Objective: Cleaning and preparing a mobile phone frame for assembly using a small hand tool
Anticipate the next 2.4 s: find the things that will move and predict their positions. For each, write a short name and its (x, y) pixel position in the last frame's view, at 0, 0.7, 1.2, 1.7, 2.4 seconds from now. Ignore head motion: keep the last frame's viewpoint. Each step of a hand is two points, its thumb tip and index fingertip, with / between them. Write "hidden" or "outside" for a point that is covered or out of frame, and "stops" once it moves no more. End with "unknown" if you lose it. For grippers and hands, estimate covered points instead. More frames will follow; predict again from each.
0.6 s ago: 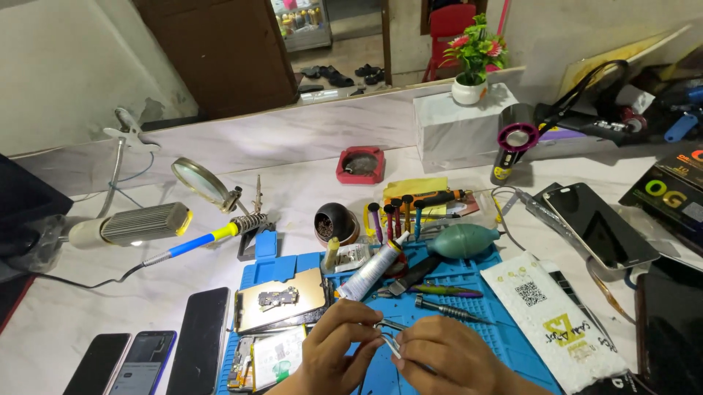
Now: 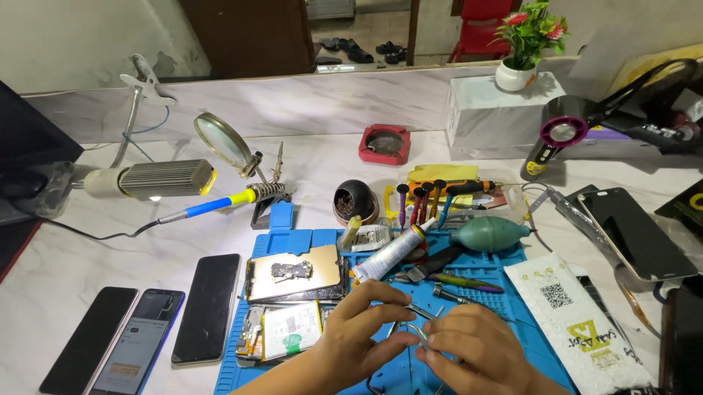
thin rectangular phone frame: (409, 351) (410, 354) (414, 355) (418, 352) (415, 332)
metal tweezers: (424, 341) (425, 341) (429, 343) (431, 338) (469, 346)
left hand: (412, 340)/(413, 317) (413, 323)/(414, 321) (405, 326)/(413, 322) (407, 323)/(414, 322) (393, 302)/(397, 304)
right hand: (418, 357)/(425, 351) (422, 362)/(425, 362) (426, 362)/(429, 363) (426, 361)/(434, 362) (442, 335)/(447, 329)

